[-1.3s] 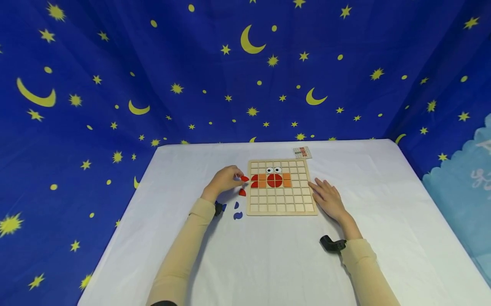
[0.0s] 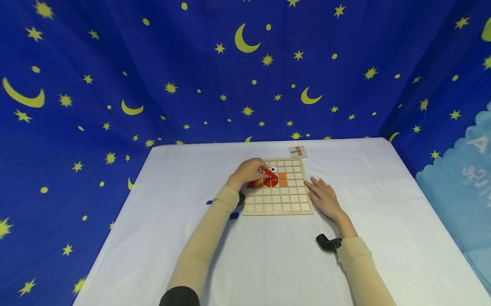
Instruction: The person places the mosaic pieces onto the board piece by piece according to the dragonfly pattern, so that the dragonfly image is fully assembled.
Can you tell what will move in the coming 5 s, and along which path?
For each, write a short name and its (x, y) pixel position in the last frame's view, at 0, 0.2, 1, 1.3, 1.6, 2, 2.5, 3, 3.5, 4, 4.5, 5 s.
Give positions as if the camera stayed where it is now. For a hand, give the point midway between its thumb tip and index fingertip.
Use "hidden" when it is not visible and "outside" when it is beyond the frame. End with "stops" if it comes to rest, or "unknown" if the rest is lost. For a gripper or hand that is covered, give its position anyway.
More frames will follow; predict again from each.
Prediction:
red quarter-circle piece: (268, 173) (271, 173) (285, 175) (287, 177) stops
left hand: (267, 174) (270, 175) (283, 177) (284, 178) (287, 178) (288, 177) (290, 177) (285, 171) (267, 170) (252, 175) (239, 182) (236, 193)

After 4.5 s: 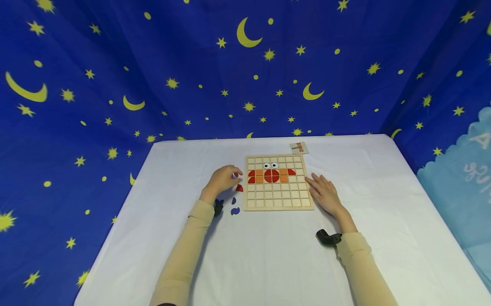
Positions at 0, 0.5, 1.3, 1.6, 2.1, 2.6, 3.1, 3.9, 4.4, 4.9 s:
red quarter-circle piece: (239, 189) (240, 189) (239, 188) (238, 185) (249, 180) (260, 178) (274, 177) (287, 178) (292, 178) (293, 178)
left hand: (240, 179) (237, 189) (236, 189) (236, 187) (245, 183) (258, 181) (273, 180) (285, 181) (290, 178) (291, 179)

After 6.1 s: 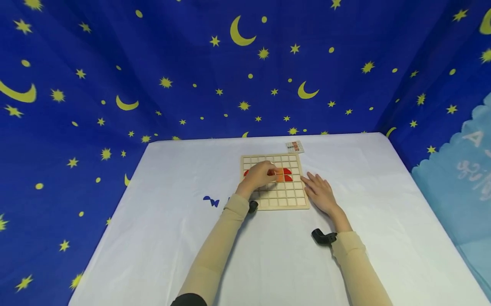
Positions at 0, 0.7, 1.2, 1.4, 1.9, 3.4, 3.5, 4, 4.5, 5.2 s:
left hand: (277, 175) (251, 173) (231, 177) (223, 181) (209, 191) (207, 205) (206, 205) (207, 205) (207, 203) (210, 199)

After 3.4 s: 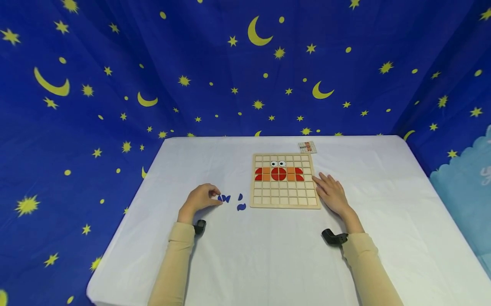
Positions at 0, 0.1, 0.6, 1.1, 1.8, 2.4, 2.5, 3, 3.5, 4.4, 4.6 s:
blue half-circle piece: (220, 198) (220, 198) (220, 197) (219, 196) (223, 193) (236, 185) (241, 184) (255, 182) (265, 181) (273, 183) (273, 183)
left hand: (219, 200) (219, 200) (219, 200) (219, 199) (222, 194) (237, 188) (241, 186) (256, 184) (265, 184) (274, 186) (274, 186)

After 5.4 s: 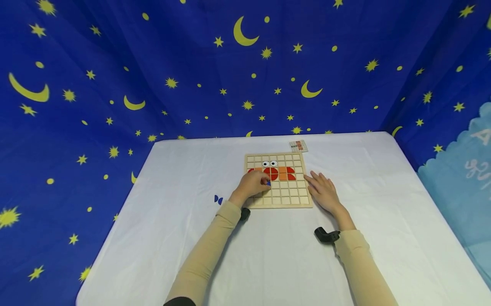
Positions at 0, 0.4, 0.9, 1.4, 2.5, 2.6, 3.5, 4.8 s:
blue half-circle piece: (216, 198) (216, 198) (216, 198) hidden (216, 198) (216, 199) (215, 198) (232, 187)
left hand: (269, 185) (270, 183) (258, 184) (234, 186) (216, 197) (216, 197) (215, 197) (232, 185)

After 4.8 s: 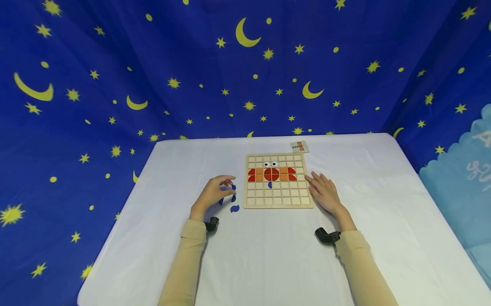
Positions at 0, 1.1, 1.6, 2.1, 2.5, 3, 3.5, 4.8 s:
blue half-circle piece: (233, 187) (270, 182) (276, 185) stops
left hand: (233, 185) (271, 181) (277, 182) (276, 181) (276, 181) (277, 181) (275, 181) (223, 194)

